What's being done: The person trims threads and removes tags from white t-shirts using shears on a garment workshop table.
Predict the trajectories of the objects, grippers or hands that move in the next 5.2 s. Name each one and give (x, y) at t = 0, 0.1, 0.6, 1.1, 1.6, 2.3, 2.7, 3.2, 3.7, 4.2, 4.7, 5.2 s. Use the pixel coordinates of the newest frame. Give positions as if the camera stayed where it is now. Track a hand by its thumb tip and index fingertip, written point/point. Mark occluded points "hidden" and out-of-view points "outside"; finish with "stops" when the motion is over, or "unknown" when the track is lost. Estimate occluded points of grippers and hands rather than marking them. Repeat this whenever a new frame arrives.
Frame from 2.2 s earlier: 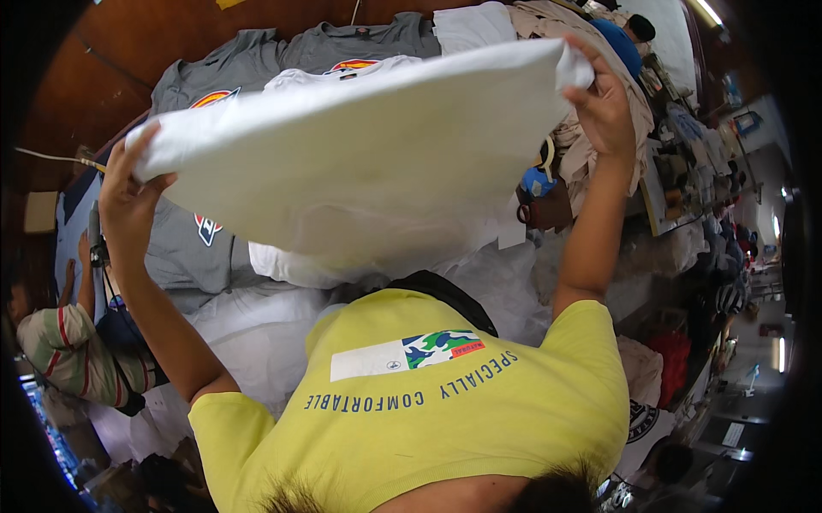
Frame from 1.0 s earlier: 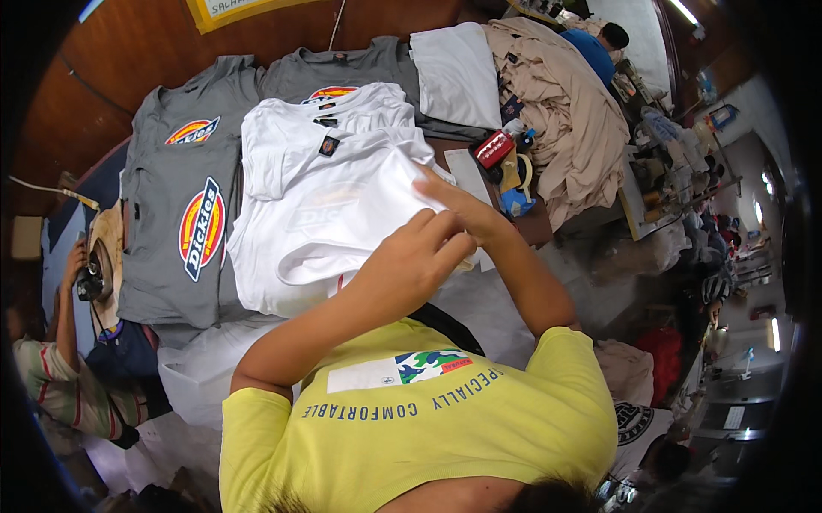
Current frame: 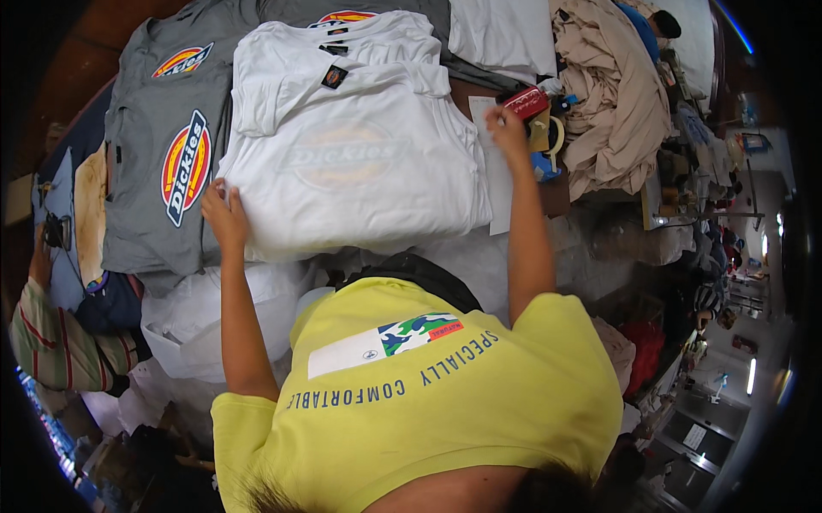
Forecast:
white t-shirt with Dickies print: (349, 164) (348, 165) (336, 212) (335, 129) (342, 144) (344, 156) (341, 155) (341, 155) (337, 136) (339, 129) stops
left hand: (234, 191)/(224, 183) (230, 179)/(216, 173) (121, 230)/(128, 231) (170, 60)/(152, 48) (233, 237)/(230, 236) (356, 248)/(373, 225) (324, 245)/(320, 219) (230, 257)/(214, 244) (214, 224)/(213, 221) (320, 225)/(316, 195) (239, 226)/(225, 206) (225, 218)/(220, 203)
right hand: (484, 117)/(486, 112) (466, 158)/(472, 152) (582, 183)/(585, 175) (492, 40)/(516, 21) (467, 210)/(477, 205) (399, 244)/(387, 219) (423, 237)/(426, 205) (471, 228)/(464, 209) (479, 184)/(480, 176) (471, 176)/(476, 170) (475, 180)/(480, 172) (482, 194)/(485, 179)

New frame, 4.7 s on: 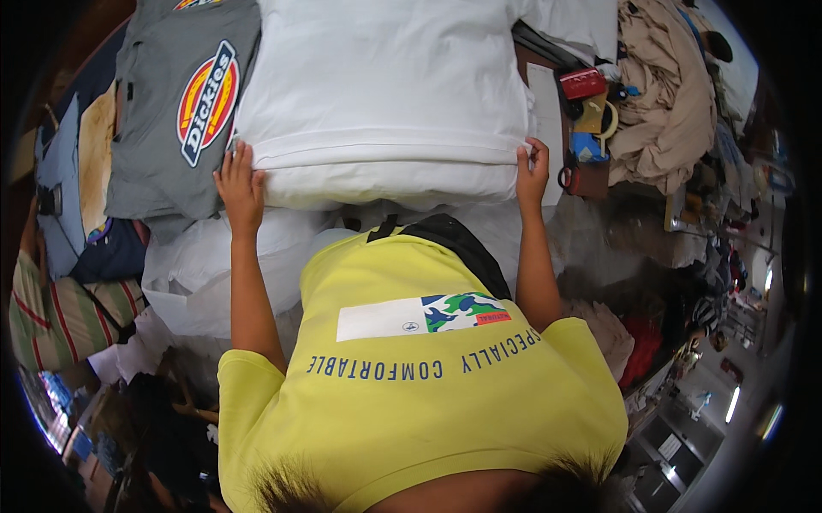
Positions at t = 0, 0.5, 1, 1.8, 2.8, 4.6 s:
white t-shirt with Dickies print: (385, 74) (390, 73) (379, 71) (375, 63) (377, 32) (375, 38)
black-handled shears: (565, 168) (565, 168) (565, 168) (565, 168) hidden (465, 180)
left hand: (263, 169)/(248, 147) (247, 160)/(242, 143) (211, 157)/(224, 135) (254, 165)/(253, 162) (396, 135)/(398, 125) (428, 151)/(383, 97)
right hand: (521, 148)/(527, 140) (530, 164)/(535, 149) (511, 145)/(509, 130) (466, 147)/(478, 137) (550, 124)/(552, 109) (454, 208)/(467, 175)

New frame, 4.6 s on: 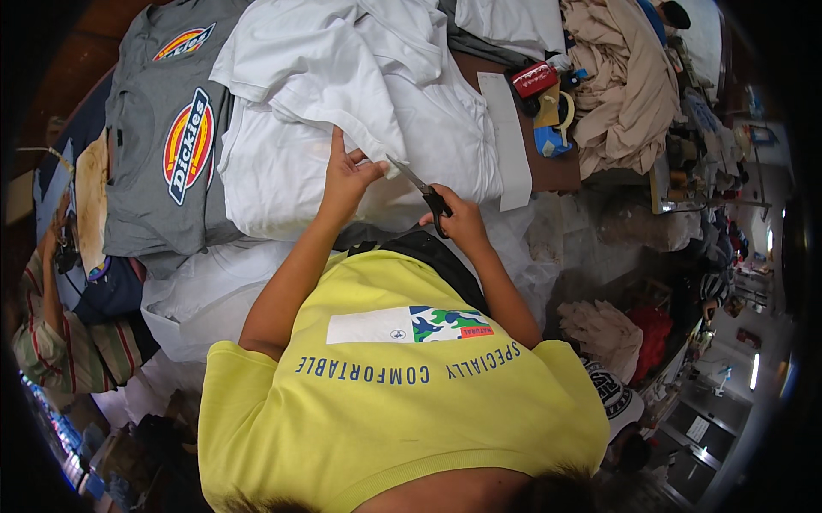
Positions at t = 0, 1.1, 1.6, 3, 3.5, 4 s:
white t-shirt with Dickies print: (331, 71) (330, 63) (329, 57) (322, 51) stops
black-handled shears: (425, 190) (412, 173) (406, 163) (395, 143) (390, 137) (383, 132)
left hand: (385, 167)/(341, 124) (379, 159)/(357, 118) (375, 149)/(355, 111) (352, 121)/(324, 88) (341, 116)/(312, 85) (333, 114)/(301, 82)
right hand: (422, 221)/(430, 187) (408, 208)/(421, 168) (403, 198)/(418, 154) (391, 184)/(409, 145) (386, 174)/(401, 135) (382, 167)/(395, 127)

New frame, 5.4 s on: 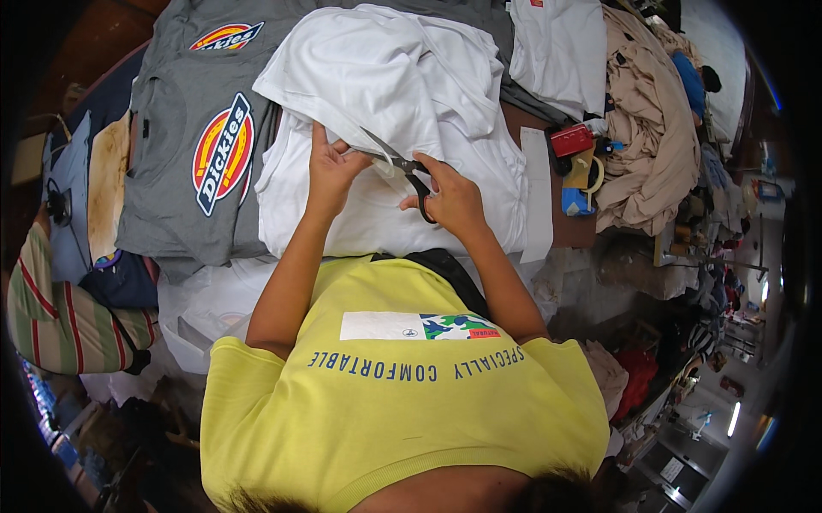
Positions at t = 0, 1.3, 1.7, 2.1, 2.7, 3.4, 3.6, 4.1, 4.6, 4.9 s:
black-handled shears: (402, 164) (396, 153) (392, 146) (401, 154) (392, 146) (375, 128) (371, 122) (365, 118) (360, 115) (367, 117)
left hand: (370, 155)/(333, 107) (365, 146)/(319, 101) (357, 140)/(311, 98) (354, 132)/(308, 92) (345, 119)/(303, 85) (341, 117)/(296, 83) (341, 117)/(298, 82) (336, 113)/(293, 77) (326, 107)/(285, 74) (316, 99)/(276, 75)
right hand: (403, 206)/(420, 157) (397, 194)/(413, 149) (394, 190)/(412, 144) (400, 184)/(411, 150) (386, 178)/(404, 141) (376, 166)/(396, 127) (373, 162)/(392, 125) (368, 159)/(387, 117) (363, 149)/(381, 112) (367, 153)/(384, 120)

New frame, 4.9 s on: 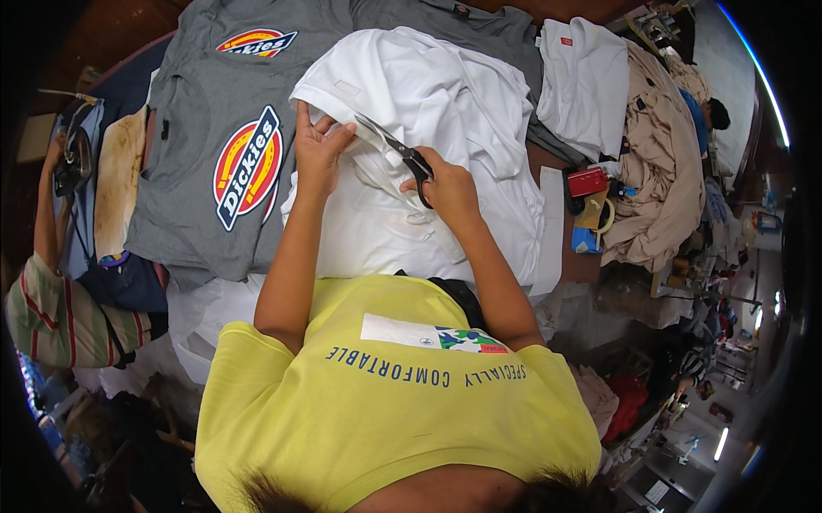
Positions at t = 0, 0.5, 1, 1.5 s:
black-handled shears: (402, 150) (397, 143) (395, 138) (388, 129)
right hand: (400, 186)/(419, 154) (397, 182)/(414, 147) (405, 170)/(410, 141) (388, 167)/(404, 130)

